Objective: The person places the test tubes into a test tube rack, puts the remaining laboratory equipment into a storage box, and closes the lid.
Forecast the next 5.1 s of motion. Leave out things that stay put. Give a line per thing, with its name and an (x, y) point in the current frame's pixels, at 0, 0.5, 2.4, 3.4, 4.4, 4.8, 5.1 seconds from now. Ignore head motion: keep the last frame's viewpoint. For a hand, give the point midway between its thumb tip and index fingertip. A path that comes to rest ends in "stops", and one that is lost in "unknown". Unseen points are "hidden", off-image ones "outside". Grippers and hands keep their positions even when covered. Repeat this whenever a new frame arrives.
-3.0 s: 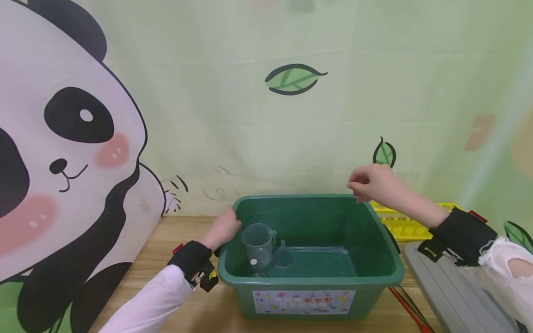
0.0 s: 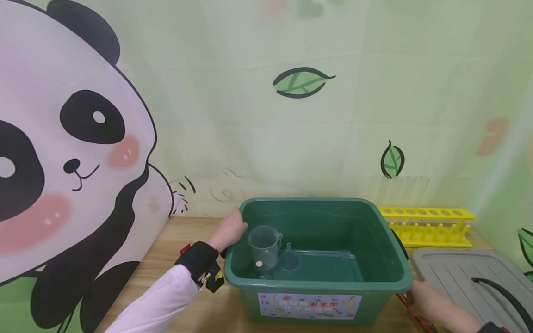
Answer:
red plastic spoon: (413, 313) hidden (432, 287) (410, 214) (339, 211) (328, 222) (324, 223)

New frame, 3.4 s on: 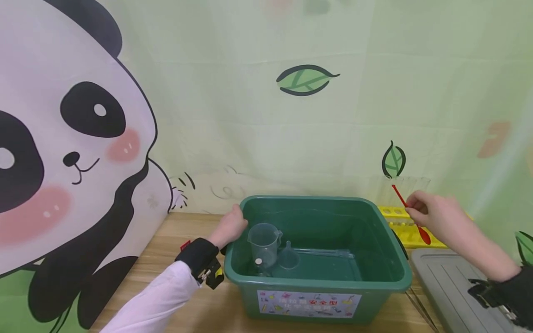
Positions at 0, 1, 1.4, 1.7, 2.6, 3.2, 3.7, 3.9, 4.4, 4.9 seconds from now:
red plastic spoon: (411, 215) (340, 210) (329, 220) (325, 221) (319, 243) (322, 254) (322, 257) (321, 258) stops
right hand: (392, 209) (328, 206) (316, 216) (312, 217) (308, 236) (310, 240) unknown

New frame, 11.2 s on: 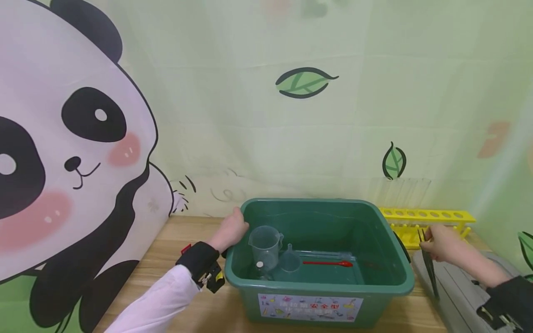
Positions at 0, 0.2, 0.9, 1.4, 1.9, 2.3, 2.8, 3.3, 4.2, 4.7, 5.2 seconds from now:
metal tweezers: hidden (429, 239) (396, 210) (357, 214) (334, 233) (327, 255) (323, 258) (324, 262) (327, 270) stops

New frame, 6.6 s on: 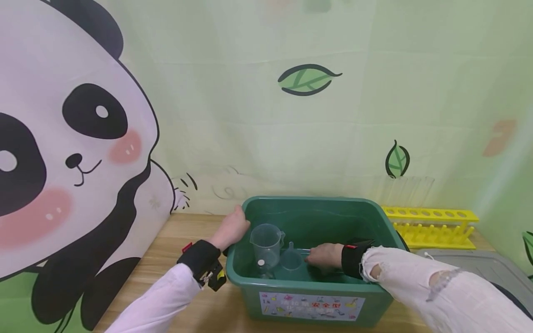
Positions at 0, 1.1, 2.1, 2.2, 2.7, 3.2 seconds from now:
right hand: (311, 260) (306, 240) (317, 208) (320, 205) (337, 198) (363, 200)

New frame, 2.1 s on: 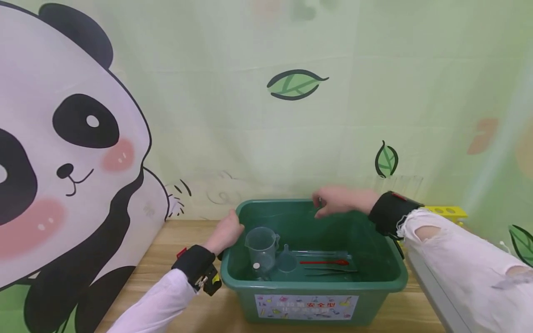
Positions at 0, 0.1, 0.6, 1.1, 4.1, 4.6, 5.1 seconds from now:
gray box lid with black handle: (450, 302) (450, 302) (450, 302) (450, 302) hidden hidden (475, 247)
right hand: (310, 209) (313, 206) (329, 199) (354, 199) unknown

